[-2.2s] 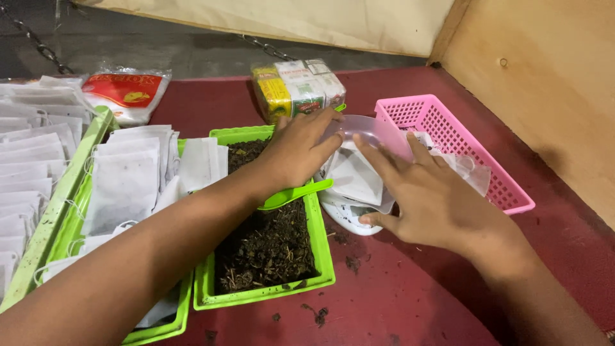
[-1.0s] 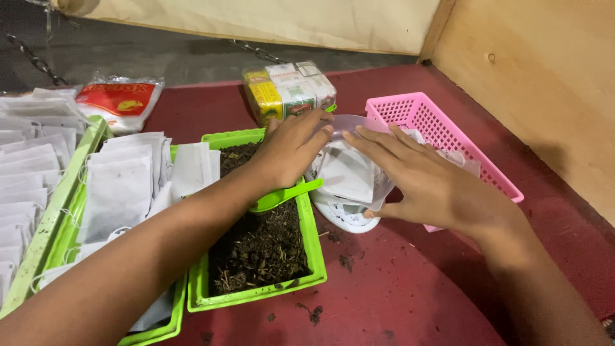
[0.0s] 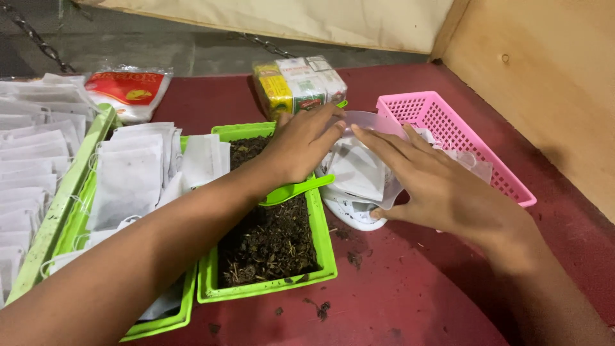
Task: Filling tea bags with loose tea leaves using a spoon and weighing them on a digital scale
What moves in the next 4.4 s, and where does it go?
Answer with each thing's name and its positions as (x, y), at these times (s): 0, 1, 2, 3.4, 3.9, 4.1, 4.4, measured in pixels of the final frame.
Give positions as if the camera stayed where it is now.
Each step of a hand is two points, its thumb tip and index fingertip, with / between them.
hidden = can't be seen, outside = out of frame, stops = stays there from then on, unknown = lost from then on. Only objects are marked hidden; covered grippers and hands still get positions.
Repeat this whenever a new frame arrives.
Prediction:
left hand: (344, 122)/(347, 121) (343, 122)/(347, 122) (342, 122)/(346, 123) (344, 123)/(347, 124) (339, 126)/(349, 140) (339, 123)/(347, 146) (340, 123)/(350, 139)
right hand: (375, 220)/(357, 128) (365, 217)/(354, 135) (371, 226)/(352, 134) (360, 223)/(352, 123) (383, 179)/(360, 153) (369, 174)/(357, 160) (371, 165)/(371, 182)

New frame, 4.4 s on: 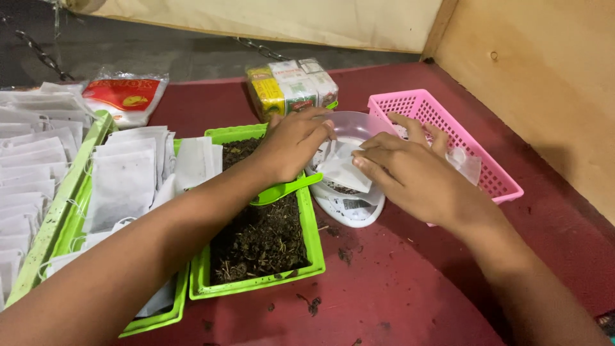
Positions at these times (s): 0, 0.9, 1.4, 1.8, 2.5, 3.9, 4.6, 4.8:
filled white tea bag: (345, 167) (354, 154) (373, 133) (315, 149) (72, 242) hidden hidden hidden
left hand: (328, 123)/(340, 139) (329, 127)/(341, 141) (383, 153)/(381, 121) (297, 142)/(296, 146) (30, 244)/(38, 246) (167, 162)/(161, 156) (158, 154)/(169, 150) (183, 168)/(187, 156)
right hand: (358, 163)/(360, 179) (364, 162)/(358, 145) (404, 122)/(381, 104) (404, 132)/(414, 97) (185, 256)/(96, 247) (364, 158)/(365, 177) (454, 124)/(446, 121) (436, 155)/(433, 139)

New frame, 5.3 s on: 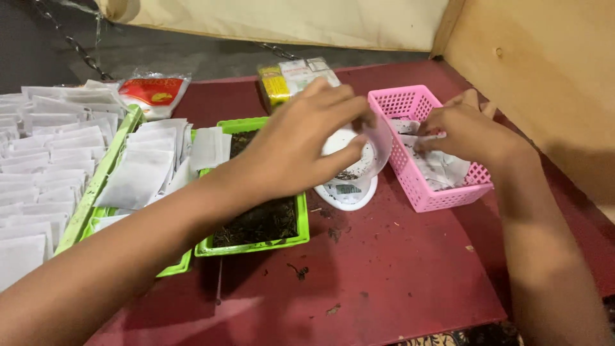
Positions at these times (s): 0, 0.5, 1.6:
small white tea bag: (415, 146) (415, 112) (264, 191)
left hand: (361, 141)/(366, 129) (371, 151)/(376, 128) (242, 202)/(235, 196)
right hand: (415, 148)/(417, 146) (426, 108)/(417, 100) (281, 212)/(287, 184)

